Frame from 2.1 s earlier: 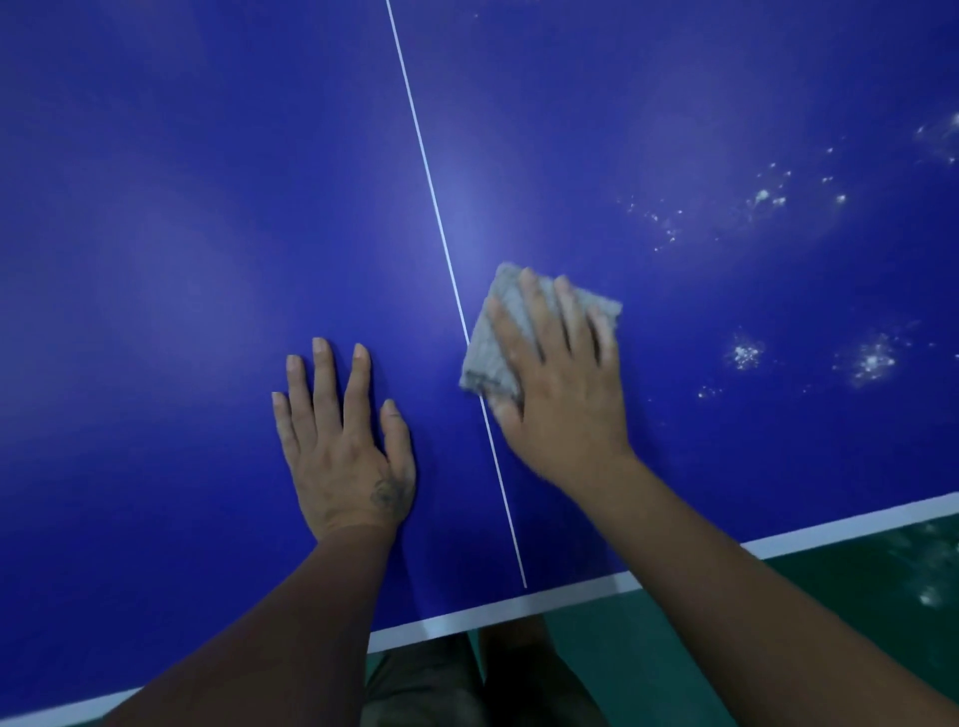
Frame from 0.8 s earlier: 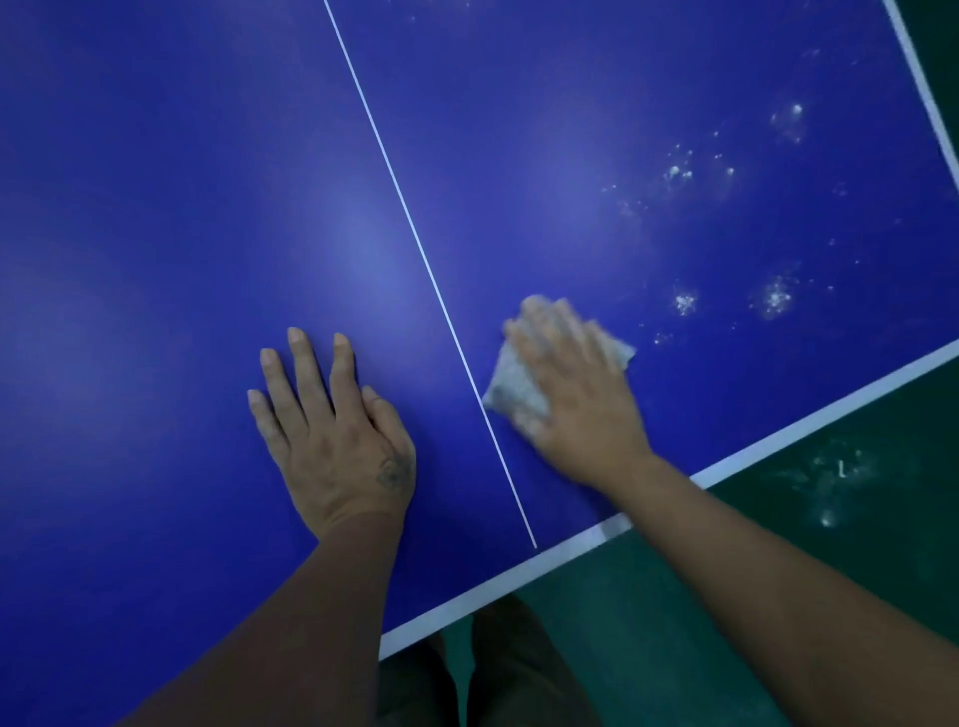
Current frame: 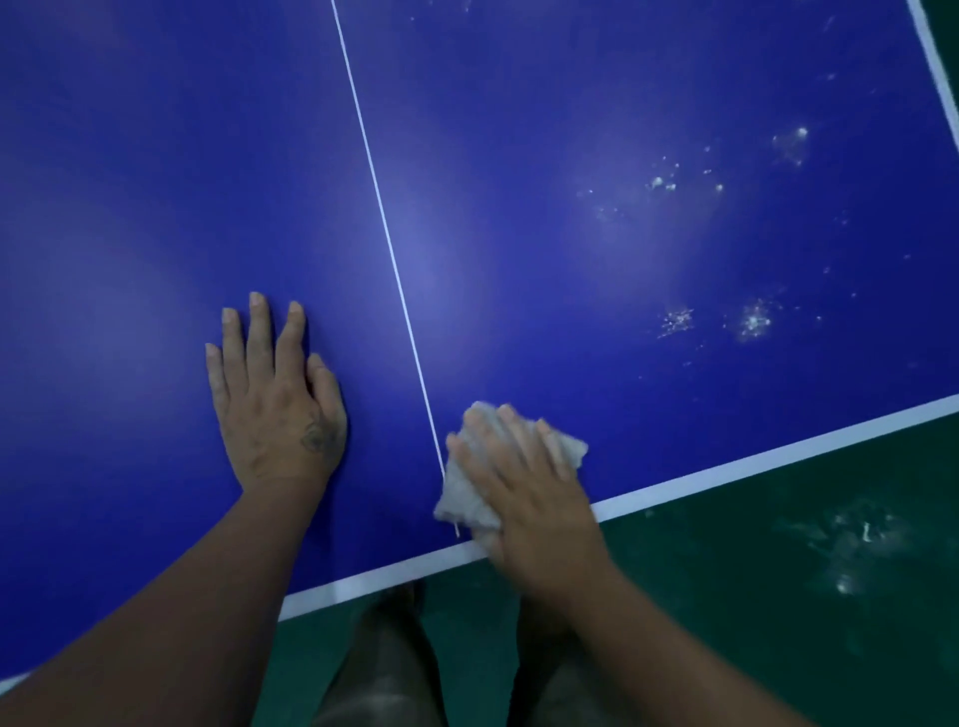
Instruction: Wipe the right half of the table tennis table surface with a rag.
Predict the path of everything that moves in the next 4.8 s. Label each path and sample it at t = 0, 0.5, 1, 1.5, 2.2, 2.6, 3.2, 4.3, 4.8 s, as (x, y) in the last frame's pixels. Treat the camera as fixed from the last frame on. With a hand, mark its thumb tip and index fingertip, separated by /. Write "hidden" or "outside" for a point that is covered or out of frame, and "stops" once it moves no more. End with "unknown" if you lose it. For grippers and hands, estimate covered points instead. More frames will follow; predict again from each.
gray rag: (502, 468) (695, 367) (730, 373) (661, 330) (648, 172) (693, 194) (572, 250) (702, 215) (718, 260)
left hand: (306, 355)/(278, 305) (548, 345)/(516, 299) (544, 349)/(516, 301) (532, 349)/(512, 299) (528, 354)/(509, 304) (531, 355)/(508, 304) (529, 357)/(504, 316) (533, 354)/(507, 308) (537, 353)/(509, 308)
right hand: (477, 500)/(467, 429) (646, 387)/(681, 315) (688, 390)/(716, 327) (632, 367)/(635, 288) (604, 198)/(628, 126) (645, 203)/(689, 145) (542, 290)/(535, 219) (655, 228)/(687, 167) (671, 279)/(709, 212)

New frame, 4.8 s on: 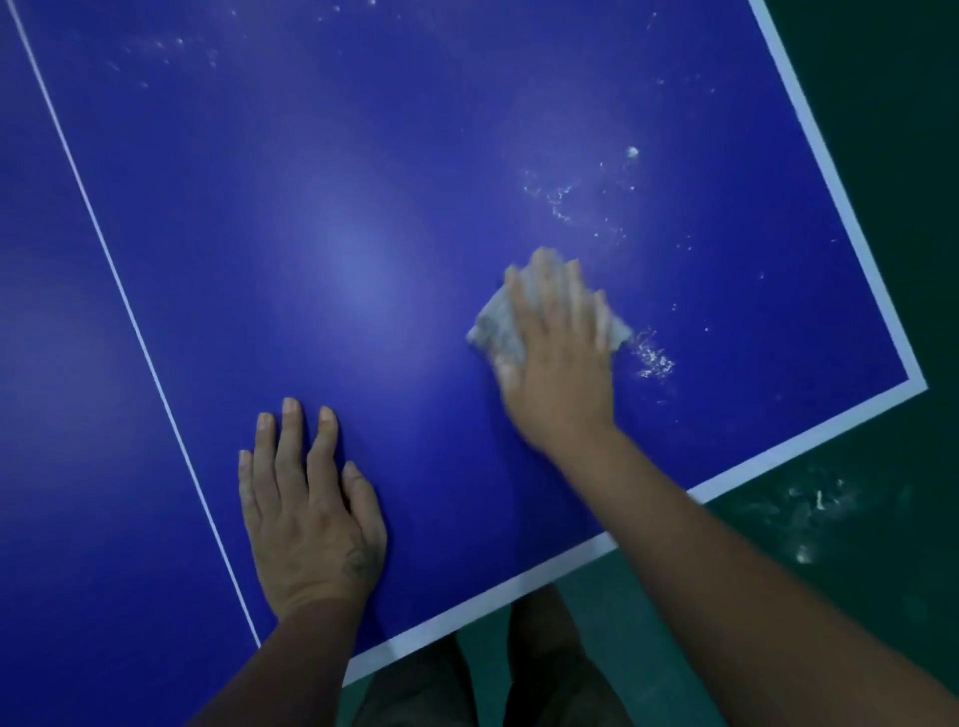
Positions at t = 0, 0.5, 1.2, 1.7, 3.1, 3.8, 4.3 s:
gray rag: (547, 318) (588, 387) (672, 433) (832, 360) (849, 349) (750, 389) (773, 358)
left hand: (342, 464)/(308, 413) (415, 435)/(377, 389) (512, 399)/(467, 354) (556, 381)/(517, 336) (630, 369)/(586, 324) (627, 370)/(582, 324) (625, 374)/(577, 327)
right hand: (503, 343)/(527, 267) (552, 428)/(559, 346) (640, 476)/(637, 398) (773, 376)/(805, 311) (804, 354)/(852, 298) (719, 432)/(724, 346) (736, 384)/(748, 313)

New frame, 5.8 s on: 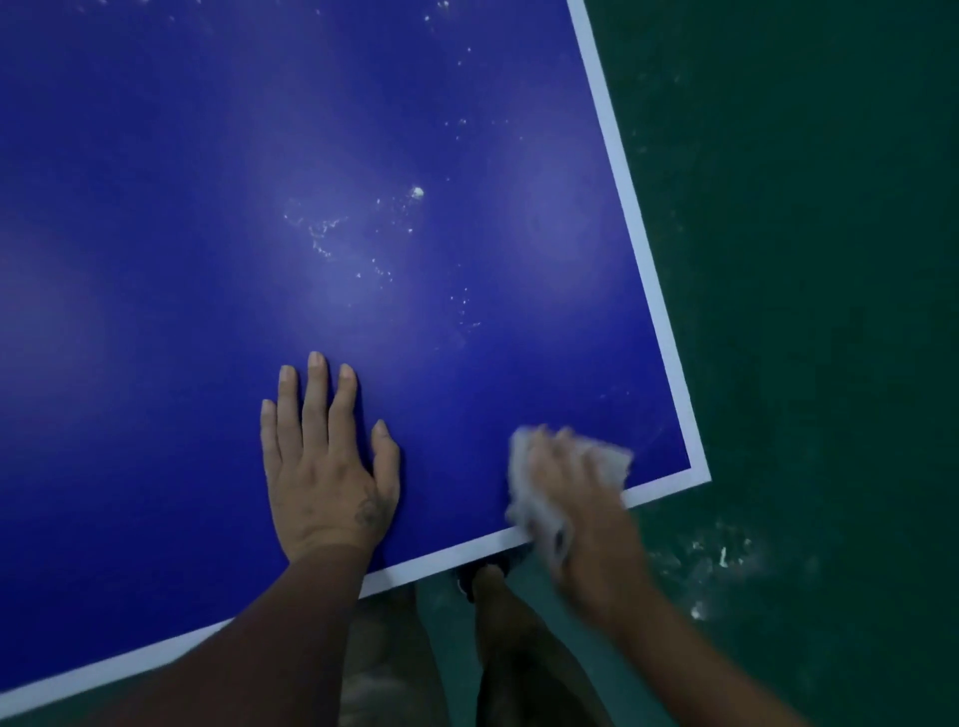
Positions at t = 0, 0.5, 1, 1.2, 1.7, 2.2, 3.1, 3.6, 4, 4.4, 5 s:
gray rag: (562, 483) (724, 274) (713, 367) (601, 399) (596, 179) (397, 373) (344, 255) (505, 148) (322, 162) (577, 44) (598, 112)
left hand: (371, 421)/(328, 367) (372, 420)/(329, 368) (373, 418)/(330, 366) (371, 419)/(330, 365) (360, 420)/(330, 368) (347, 429)/(313, 370) (214, 360)/(148, 335) (261, 256)/(204, 225) (257, 261)/(204, 227) stops
right hand: (530, 506)/(538, 439) (711, 282)/(738, 238) (696, 362)/(715, 320) (574, 404)/(586, 341) (555, 181)/(596, 122) (389, 416)/(347, 341) (330, 295)/(299, 208) (466, 159)/(491, 88) (314, 206)/(268, 122) (556, 33)/outside (573, 134)/(592, 66)

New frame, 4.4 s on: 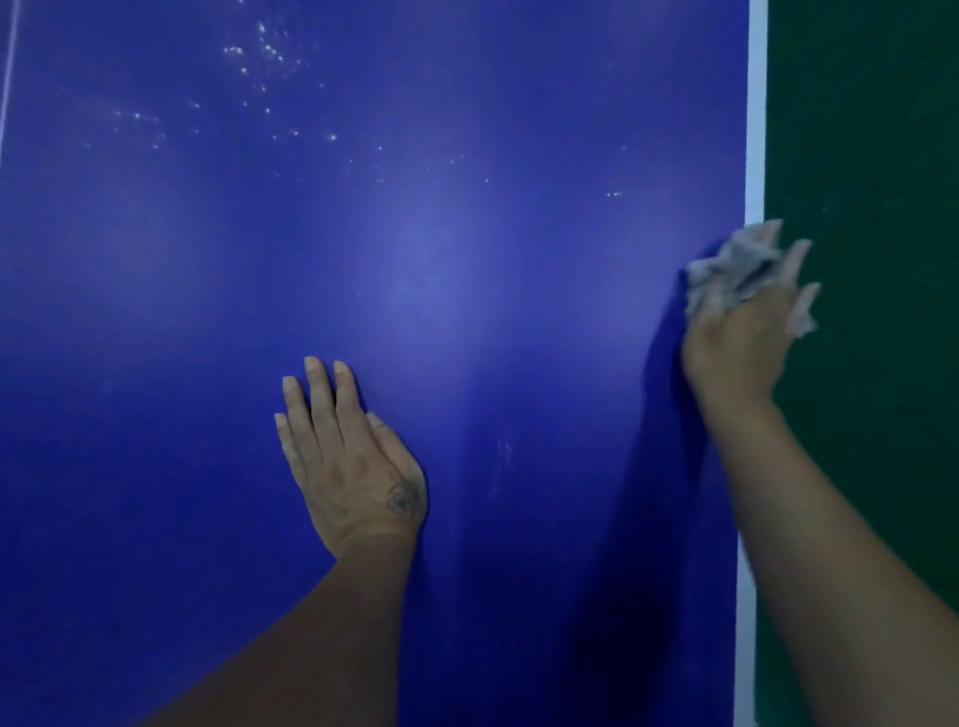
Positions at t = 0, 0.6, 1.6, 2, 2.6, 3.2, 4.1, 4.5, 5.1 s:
gray rag: (745, 279) (746, 350) (486, 306) (405, 263) (565, 295) (677, 201) (659, 146) (528, 124) (392, 229)
left hand: (360, 418)/(322, 370) (358, 419)/(322, 371) (360, 419)/(325, 372) (358, 418)/(322, 374) (360, 419)/(333, 378) (571, 391)/(495, 391) (561, 398)/(492, 391) stops
right hand: (727, 269)/(779, 228) (710, 363)/(754, 300) (428, 340)/(451, 264) (375, 283)/(346, 227) (536, 315)/(520, 254) (657, 231)/(634, 163) (657, 169)/(621, 103) (527, 162)/(485, 98) (409, 256)/(337, 225)

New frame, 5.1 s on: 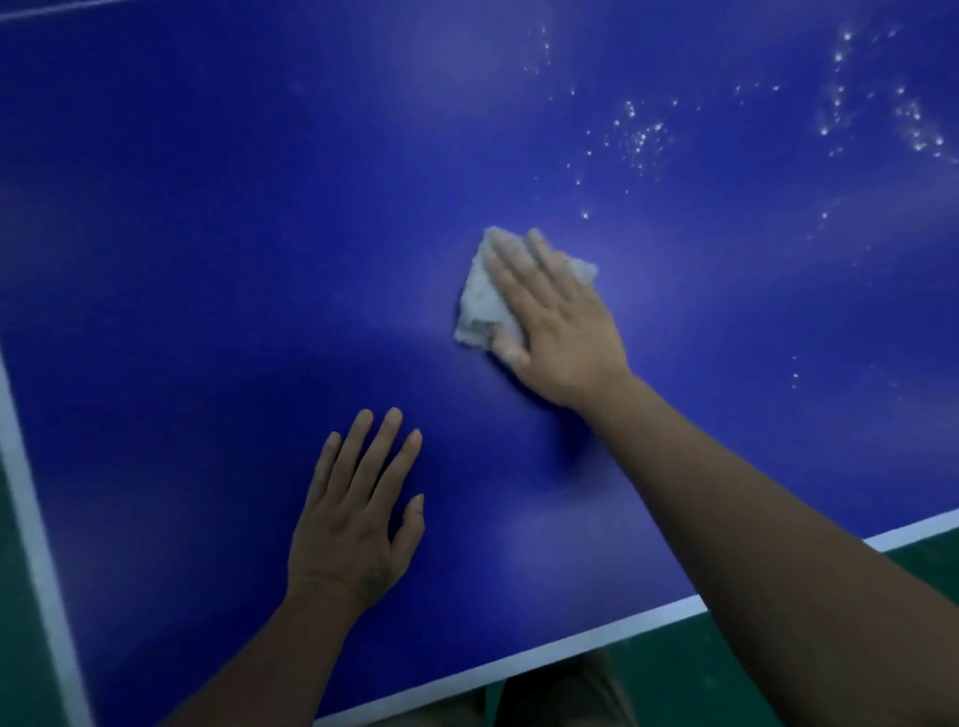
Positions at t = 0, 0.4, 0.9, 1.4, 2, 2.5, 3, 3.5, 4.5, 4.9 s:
gray rag: (518, 292) (361, 319) (505, 204) (369, 74) (590, 63) (424, 27) (545, 63) (589, 139) (641, 252) (668, 325)
left hand: (411, 493)/(405, 428) (293, 412)/(242, 377) (356, 274)/(302, 244) (340, 288)/(295, 249) (458, 223)/(402, 186) (456, 234)/(410, 193) (457, 235)/(408, 190) (455, 233)/(411, 191) (459, 226)/(413, 185) (531, 262)/(501, 219)
right hand: (500, 314)/(505, 243) (353, 356)/(338, 284) (472, 230)/(499, 164) (339, 104)/(348, 33) (566, 58)/(599, 4) (383, 46)/outside (516, 57)/(546, 11) (552, 157)/(588, 94) (602, 267)/(631, 210) (633, 343)/(654, 284)

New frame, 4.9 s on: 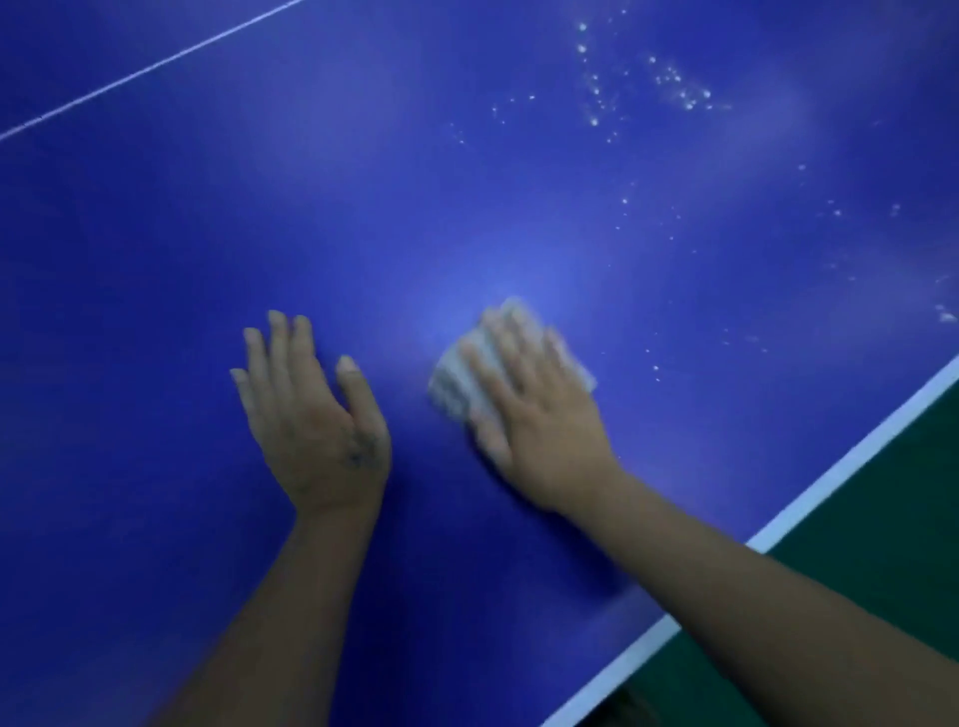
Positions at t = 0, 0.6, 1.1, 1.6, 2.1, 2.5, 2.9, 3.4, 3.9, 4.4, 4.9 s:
gray rag: (506, 369) (655, 333) (701, 369) (716, 406) (666, 239) (555, 240) (473, 215) (470, 83) (471, 45) (524, 103) (532, 9)
left hand: (331, 361)/(286, 326) (486, 437)/(454, 384) (492, 423)/(456, 378) (533, 350)/(483, 314) (524, 352)/(479, 314) (518, 359)/(478, 318) (519, 363)/(475, 323) (458, 276)/(400, 258) (451, 285)/(393, 262) (452, 278)/(395, 258) (503, 158)/(452, 126)
right hand: (479, 399)/(477, 332) (622, 350)/(630, 294) (668, 396)/(670, 334) (696, 447)/(672, 390) (640, 268)/(633, 212) (538, 268)/(521, 213) (462, 249)/(430, 197) (436, 96)/(435, 41) (440, 56)/outside (508, 125)/(490, 74) (505, 27)/outside

